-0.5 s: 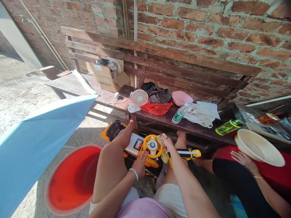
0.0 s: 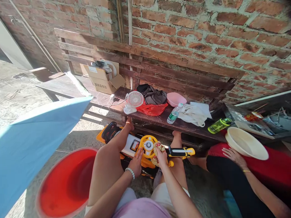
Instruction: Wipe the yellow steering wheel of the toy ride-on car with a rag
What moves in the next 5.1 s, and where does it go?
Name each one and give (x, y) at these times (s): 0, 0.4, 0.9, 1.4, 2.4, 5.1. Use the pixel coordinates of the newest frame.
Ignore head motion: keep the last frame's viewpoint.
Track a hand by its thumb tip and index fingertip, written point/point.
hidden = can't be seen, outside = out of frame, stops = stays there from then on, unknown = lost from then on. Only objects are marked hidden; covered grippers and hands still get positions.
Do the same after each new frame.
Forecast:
yellow patterned rag: (155, 159) (151, 167) (154, 160) (153, 163) (150, 170) hidden

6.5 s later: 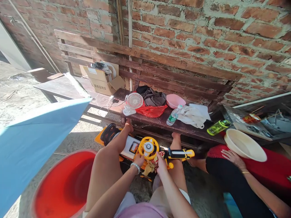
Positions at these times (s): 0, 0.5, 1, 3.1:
yellow patterned rag: (151, 166) (149, 168) (158, 155) (152, 146)
left hand: (145, 154)/(145, 156) (143, 149)/(141, 148) (145, 150)/(140, 146) unknown
right hand: (154, 151)/(155, 153) (150, 156)/(150, 158) (156, 145)/(157, 147) (151, 149)/(152, 144)

